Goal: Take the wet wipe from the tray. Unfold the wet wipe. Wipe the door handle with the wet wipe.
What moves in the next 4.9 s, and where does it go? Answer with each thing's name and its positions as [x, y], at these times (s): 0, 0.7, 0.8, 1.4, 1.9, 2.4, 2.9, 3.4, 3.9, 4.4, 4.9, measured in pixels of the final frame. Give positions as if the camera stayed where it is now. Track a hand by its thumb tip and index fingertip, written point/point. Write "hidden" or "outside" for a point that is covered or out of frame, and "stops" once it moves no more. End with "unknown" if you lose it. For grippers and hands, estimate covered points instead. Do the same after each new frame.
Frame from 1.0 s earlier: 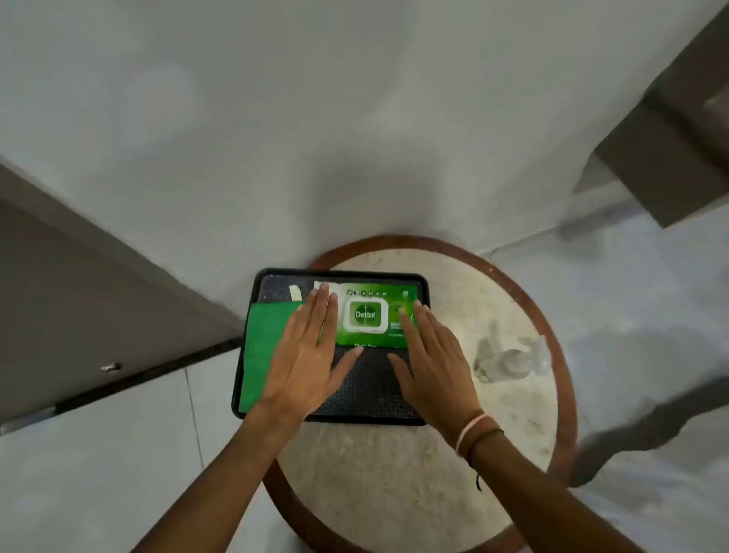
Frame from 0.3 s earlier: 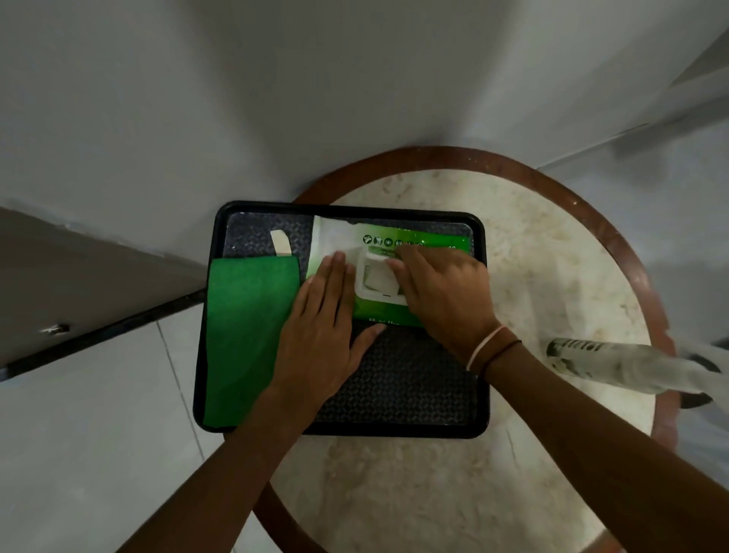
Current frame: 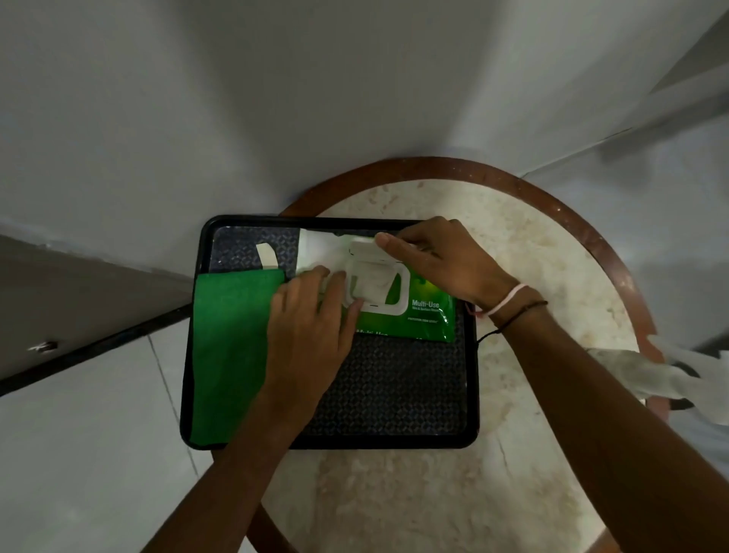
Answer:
white wet wipe: [370, 282] [369, 341] [358, 345] hidden hidden hidden hidden hidden hidden hidden hidden
green Dettol wipes pack with flip lid: [377, 285] [379, 293] [385, 299] [352, 308] stops
left hand: [356, 299]/[333, 277] [348, 330]/[349, 337] [329, 332]/[337, 349] unknown
right hand: [380, 233]/[395, 266] [391, 239]/[387, 236] [388, 256]/[374, 252] unknown

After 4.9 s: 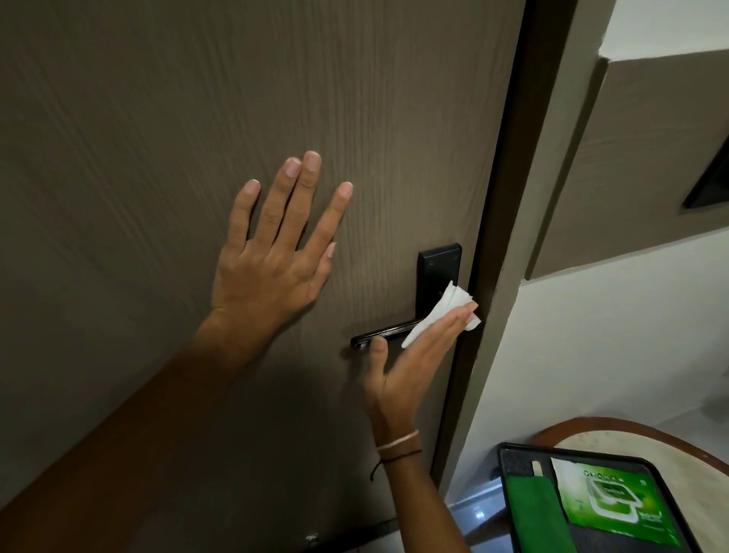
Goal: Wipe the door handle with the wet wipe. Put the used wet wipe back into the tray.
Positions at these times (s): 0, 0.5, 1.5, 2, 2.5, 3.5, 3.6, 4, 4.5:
white wet wipe: [442, 314] [433, 311] [426, 314] [372, 324] [444, 315] [395, 320] [432, 305] [343, 363] [528, 405]
left hand: [326, 236]/[332, 179] [328, 235]/[333, 180] [327, 233]/[333, 176] [327, 234]/[330, 177] [326, 234]/[332, 178] [328, 236]/[333, 179] [326, 236]/[332, 179] [325, 238]/[336, 181] [501, 370]/[492, 357]
right hand: [375, 326]/[453, 309] [356, 349]/[435, 303] [379, 361]/[404, 307] [324, 374]/[343, 315] [411, 364]/[441, 301] [401, 345]/[377, 320] [429, 349]/[423, 305] [341, 415]/[358, 349] [533, 392]/[508, 360]

